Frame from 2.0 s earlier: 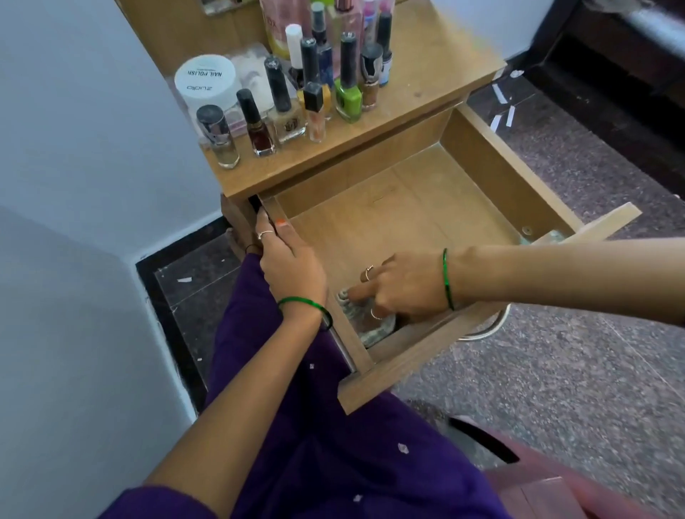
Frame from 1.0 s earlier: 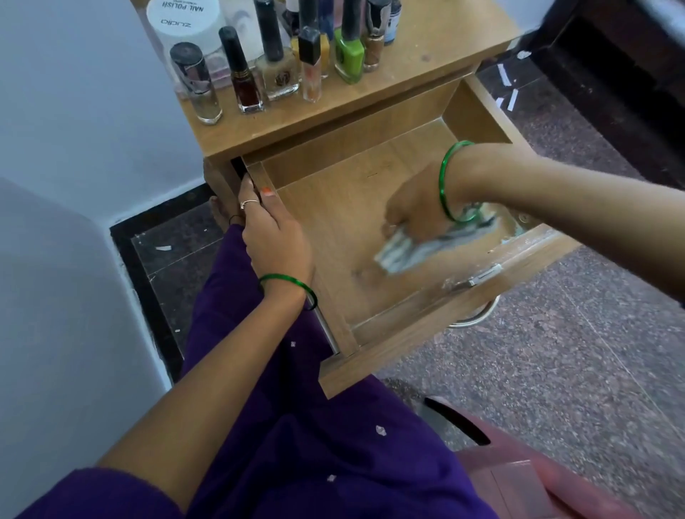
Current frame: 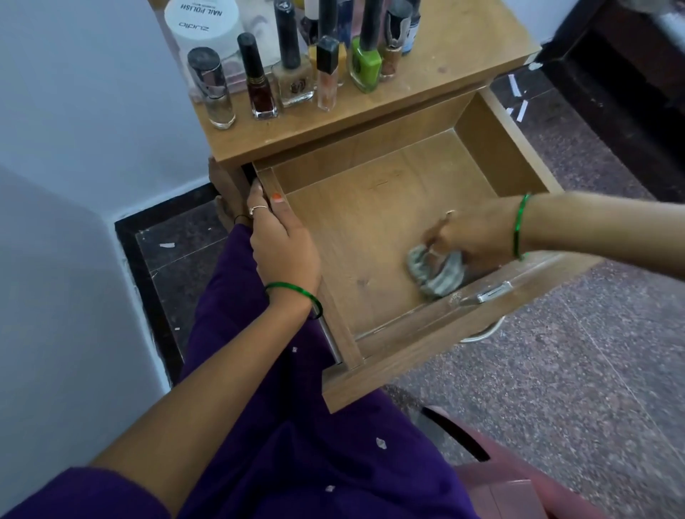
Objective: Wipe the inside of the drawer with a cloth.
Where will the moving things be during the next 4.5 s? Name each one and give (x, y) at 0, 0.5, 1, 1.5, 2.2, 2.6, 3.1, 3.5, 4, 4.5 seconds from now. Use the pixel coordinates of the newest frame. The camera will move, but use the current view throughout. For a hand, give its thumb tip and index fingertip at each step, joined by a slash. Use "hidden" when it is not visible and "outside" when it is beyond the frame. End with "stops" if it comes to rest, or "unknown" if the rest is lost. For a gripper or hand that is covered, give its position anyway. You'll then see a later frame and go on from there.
green checked cloth: (437, 271) (369, 311) (386, 304) (497, 253) (490, 249) (484, 264) (310, 210) (440, 148) (517, 249) (522, 251)
right hand: (457, 266)/(439, 268) (377, 293)/(350, 312) (370, 319)/(358, 315) (485, 255)/(479, 260) (472, 237)/(478, 235) (460, 251)/(450, 240) (321, 194)/(313, 184) (468, 166)/(458, 135) (505, 226)/(502, 217) (517, 236)/(526, 237)

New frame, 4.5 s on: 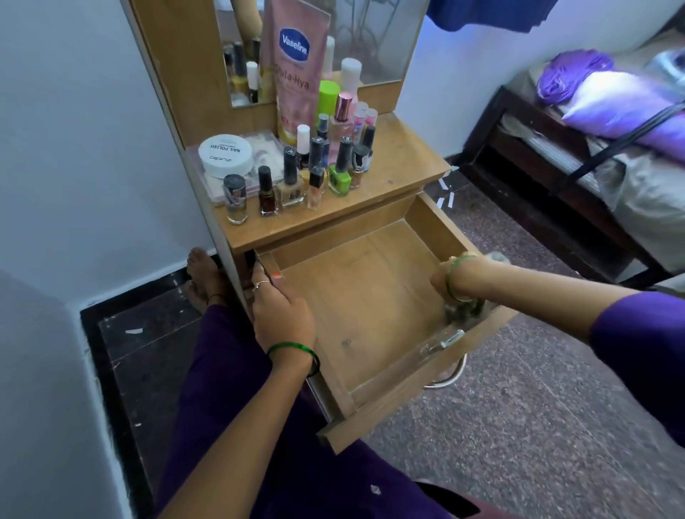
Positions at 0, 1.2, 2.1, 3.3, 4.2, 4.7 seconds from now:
green checked cloth: (468, 304) (467, 262) (544, 222) (547, 242) (405, 322) (419, 340)
right hand: (462, 292)/(468, 292) (462, 304)/(463, 291) (503, 264)/(504, 266) (494, 286)/(484, 270) (395, 314)/(390, 304) (406, 321)/(402, 329)

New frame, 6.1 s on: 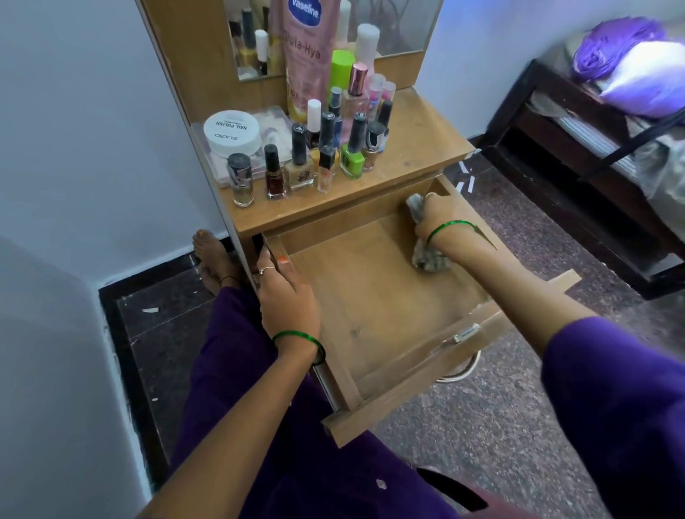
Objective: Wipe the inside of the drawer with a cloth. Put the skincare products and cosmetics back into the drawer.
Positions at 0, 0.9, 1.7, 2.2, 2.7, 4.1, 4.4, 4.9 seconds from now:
green checked cloth: (426, 244) (402, 317) (414, 94) (428, 86) stops
pink Vaseline lotion tube: (308, 51) (308, 51) (308, 51) (308, 51) outside (343, 312) stops
left hand: (278, 261)/(265, 247) (292, 254)/(260, 241) (296, 263)/(265, 241) (297, 264)/(266, 243) (297, 262)/(262, 241) (282, 256)/(271, 246) stops
right hand: (424, 222)/(430, 211) (405, 294)/(376, 307) (410, 107)/(412, 114) outside outside (335, 271)/(333, 251) (335, 263)/(327, 247) (340, 238)/(332, 229)

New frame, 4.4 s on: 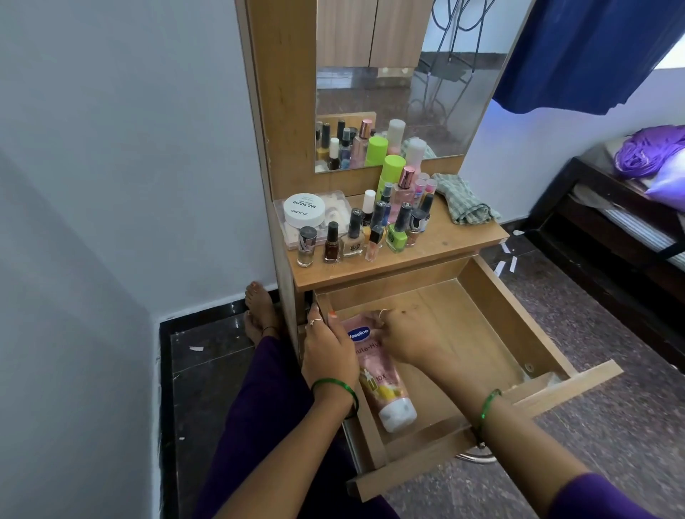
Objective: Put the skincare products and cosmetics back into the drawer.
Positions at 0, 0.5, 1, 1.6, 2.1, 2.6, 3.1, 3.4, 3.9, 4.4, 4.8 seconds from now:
clear pink bottle with metallic cap: (404, 190) (404, 190) (404, 190) (405, 190) (414, 166) (463, 244) (413, 341) (400, 337) (396, 338) (390, 324) (391, 324)
right hand: (374, 324)/(368, 308) (382, 302)/(375, 293) (408, 142)/(400, 135) (416, 173)/(395, 167) (439, 153)/(424, 144) (482, 208)/(469, 192) (408, 308)/(400, 311) (392, 309)/(383, 303) (411, 366)/(411, 351) (407, 345)/(404, 338) (426, 228)/(421, 220)

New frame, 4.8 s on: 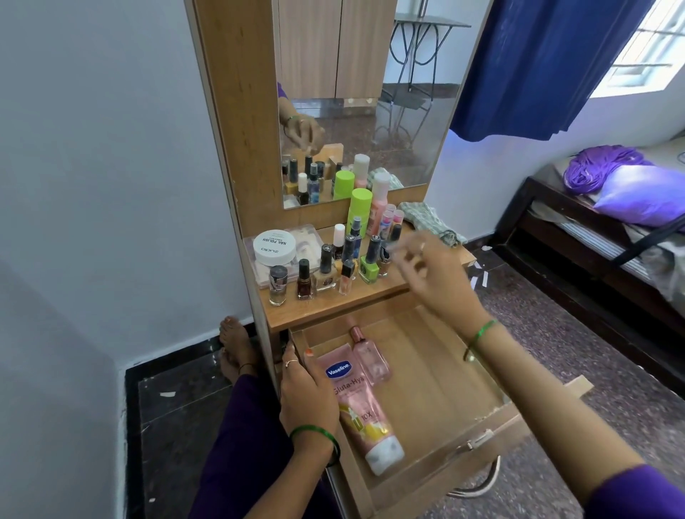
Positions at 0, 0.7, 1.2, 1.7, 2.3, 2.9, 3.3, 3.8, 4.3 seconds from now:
pink bottle with white cap: (379, 202) (381, 196) (460, 241) (402, 362) (395, 355) (390, 352) stops
lime green bottle: (359, 209) (359, 209) (359, 209) (359, 209) (359, 209) (359, 209) (359, 209) (357, 208) (440, 201)
right hand: (395, 260)/(389, 252) (387, 179)/(386, 167) (476, 209)/(487, 196) (392, 321)/(398, 316) (405, 400)/(402, 345) (402, 378)/(388, 339) (394, 209)/(392, 197) (352, 209)/(362, 188) (448, 177)/(449, 171)

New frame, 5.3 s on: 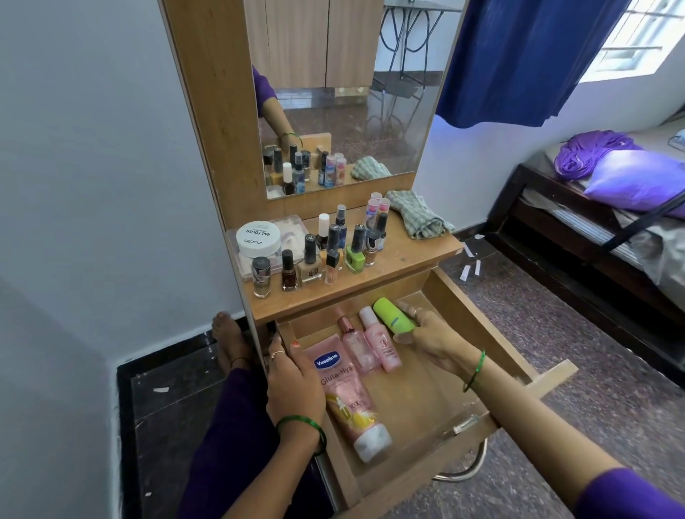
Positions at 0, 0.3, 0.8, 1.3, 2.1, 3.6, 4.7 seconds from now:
peach lip gloss with black cap: (331, 266) (331, 266) (331, 266) (331, 266) (331, 266) (400, 298) (403, 296)
right hand: (394, 343)/(394, 307) (390, 347)/(394, 307) (388, 346)/(395, 304) (384, 340)/(396, 302) (384, 344)/(397, 302) (400, 297)/(407, 288) (401, 303)/(408, 293)

